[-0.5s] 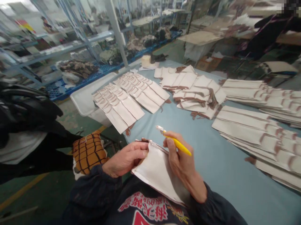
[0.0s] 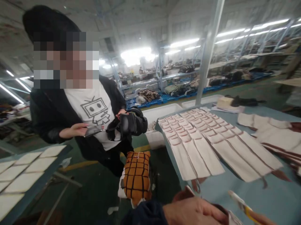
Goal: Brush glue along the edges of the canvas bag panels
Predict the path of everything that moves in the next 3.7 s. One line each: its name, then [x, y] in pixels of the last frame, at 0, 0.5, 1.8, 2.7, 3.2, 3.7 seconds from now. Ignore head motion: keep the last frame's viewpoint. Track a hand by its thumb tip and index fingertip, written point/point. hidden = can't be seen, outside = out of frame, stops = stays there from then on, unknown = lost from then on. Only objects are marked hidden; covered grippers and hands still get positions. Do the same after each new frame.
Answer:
yellow-handled glue brush: outside [266, 184] outside outside outside hidden
cream canvas bag panel with brown trim: [226, 216] [218, 212] [230, 210] [228, 210] [226, 211] [217, 202]
left hand: outside outside [214, 216]/outside unknown

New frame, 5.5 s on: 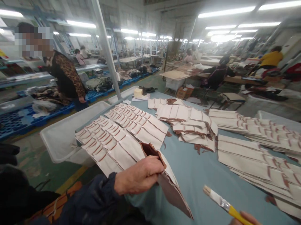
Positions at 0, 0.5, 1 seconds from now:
yellow-handled glue brush: hidden [195, 197] [183, 193]
cream canvas bag panel with brown trim: [167, 179] [140, 166] [128, 164]
left hand: [155, 178]/[155, 181] [123, 167]/[126, 174] [106, 164]/[113, 167]

